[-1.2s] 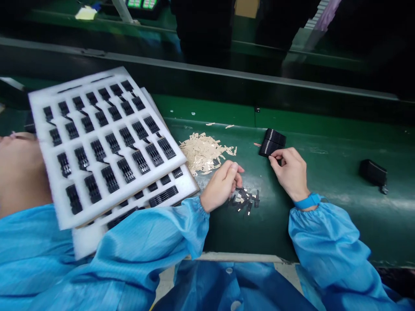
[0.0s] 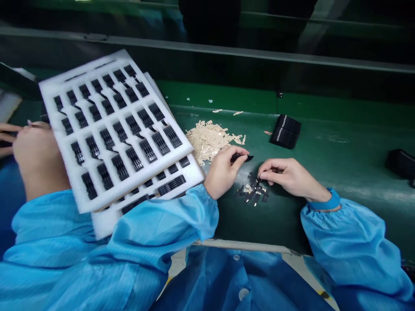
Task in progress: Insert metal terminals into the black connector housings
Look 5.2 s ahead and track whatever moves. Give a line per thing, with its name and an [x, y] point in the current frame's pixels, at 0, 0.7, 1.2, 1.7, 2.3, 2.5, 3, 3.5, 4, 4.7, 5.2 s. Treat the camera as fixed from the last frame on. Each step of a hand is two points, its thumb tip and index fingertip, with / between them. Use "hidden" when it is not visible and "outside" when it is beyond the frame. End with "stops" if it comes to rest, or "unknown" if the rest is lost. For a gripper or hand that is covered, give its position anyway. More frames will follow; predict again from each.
black connector housing: [244, 158] [248, 168] [246, 161] [248, 163] [241, 158] [240, 158] [245, 166] [231, 149] [242, 160] [238, 156] [236, 154]
small black and gold flex terminal: hidden [260, 172] [259, 165] [258, 166] [257, 165] [256, 164] [256, 168] [258, 160] [257, 164] [248, 151] [249, 153]
left hand: [245, 157]/[247, 156] [250, 174]/[247, 177] [261, 165]/[250, 173] [266, 170]/[253, 173] [257, 160]/[249, 164] [254, 160]/[249, 164] [252, 167]/[249, 171] [237, 153]/[238, 150] [252, 165]/[249, 168] unknown
right hand: [258, 176]/[259, 178] [263, 166]/[261, 173] [264, 160]/[258, 164] [259, 165]/[256, 158] [258, 165]/[261, 166] [256, 167]/[258, 167] [257, 167]/[257, 168] [260, 163]/[262, 165] [262, 165]/[262, 167] [267, 159]/[265, 162] [267, 152]/[264, 159]

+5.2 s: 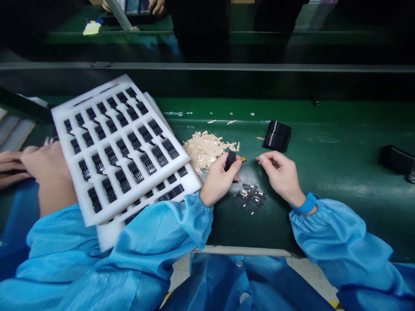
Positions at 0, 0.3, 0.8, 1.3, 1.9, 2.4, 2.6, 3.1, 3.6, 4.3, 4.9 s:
black connector housing: [230, 161] [230, 160] [225, 157] [213, 151] [246, 172] [237, 159] [244, 165] [246, 166] [246, 166] [246, 165] [243, 162]
small black and gold flex terminal: [243, 159] [243, 160] [238, 155] [224, 145] [255, 169] [260, 162] [255, 163] [252, 167] [251, 167] [250, 166] [247, 165]
beige backing paper strip: [258, 159] [279, 164] [253, 176] hidden hidden hidden hidden hidden hidden hidden hidden
left hand: [241, 160]/[239, 161] [242, 160]/[240, 163] [238, 157]/[235, 159] [225, 148]/[224, 153] [248, 175]/[247, 170] [245, 168]/[246, 160] [248, 172]/[250, 164] [252, 175]/[254, 168] [251, 177]/[254, 167] [253, 175]/[253, 167] [249, 167]/[249, 164]
right hand: [259, 157]/[258, 164] [276, 148]/[274, 166] [265, 155]/[260, 151] [274, 147]/[270, 157] [256, 169]/[258, 174] [257, 164]/[262, 164] [257, 164]/[258, 165] [257, 168]/[254, 170] [255, 170]/[253, 171] [255, 169]/[252, 171] [265, 163]/[260, 152]

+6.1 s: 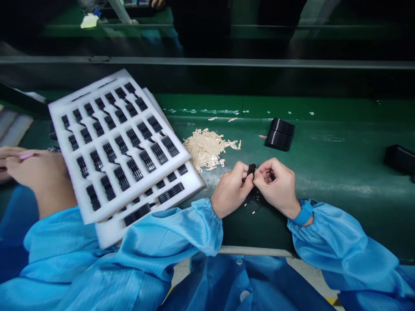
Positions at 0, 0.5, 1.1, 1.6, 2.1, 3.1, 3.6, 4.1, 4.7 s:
black connector housing: [252, 169] [252, 167] [251, 164] [252, 168] [256, 168] [254, 170] [254, 167] [260, 176] [257, 174]
left hand: [252, 176]/[250, 177] [248, 172]/[250, 168] [252, 170]/[247, 167] [253, 171]/[248, 171] [258, 172]/[252, 175] [255, 169]/[247, 173] [254, 169]/[246, 171] [258, 175]/[251, 177] [258, 174]/[250, 177]
right hand: [258, 174]/[260, 176] [255, 170]/[257, 171] [259, 166]/[260, 166] [255, 166]/[261, 169] [256, 173]/[258, 169] [262, 163]/[264, 168] [260, 160]/[262, 164] [263, 167]/[256, 172] [259, 176]/[252, 169]

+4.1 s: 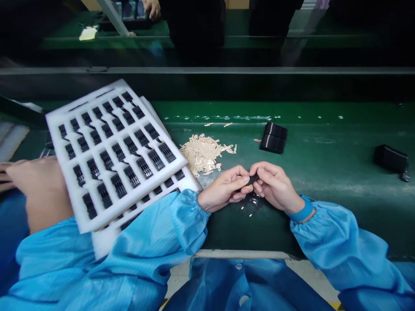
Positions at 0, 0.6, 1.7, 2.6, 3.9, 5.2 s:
black connector housing: [253, 179] [251, 177] [295, 112] stops
black connector housing: hidden hidden hidden [236, 165] [235, 167] [240, 173]
left hand: [252, 178]/[246, 180] [252, 177]/[246, 180] [239, 163]/[244, 171] [239, 163]/[237, 156] [248, 170]/[243, 172] [243, 176]/[243, 178]
right hand: [257, 169]/[251, 175] [254, 179]/[247, 173] [264, 155]/[266, 154] [250, 180]/[252, 180] [253, 175]/[258, 176] [249, 173]/[249, 176]

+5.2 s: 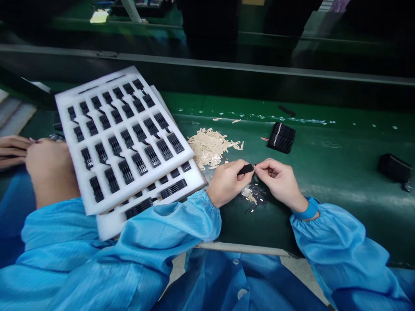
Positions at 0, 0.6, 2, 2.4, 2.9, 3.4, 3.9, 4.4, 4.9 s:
black connector housing: [246, 169] [236, 159] hidden [237, 160] [232, 155] [235, 157] [241, 162] [245, 161] [253, 166]
small black and gold flex terminal: [254, 169] [255, 165] hidden [251, 161] [253, 159] [257, 171] [260, 171] [261, 164] [263, 164]
left hand: [248, 172]/[248, 174] [244, 161]/[245, 154] unknown
right hand: [254, 170]/[254, 173] [259, 167]/[260, 172] [254, 167]/[260, 171] [265, 158]/[268, 175] [269, 155]/[268, 173] [259, 166]/[257, 168] [258, 168]/[251, 168] [258, 165]/[261, 166] [258, 167]/[259, 169]

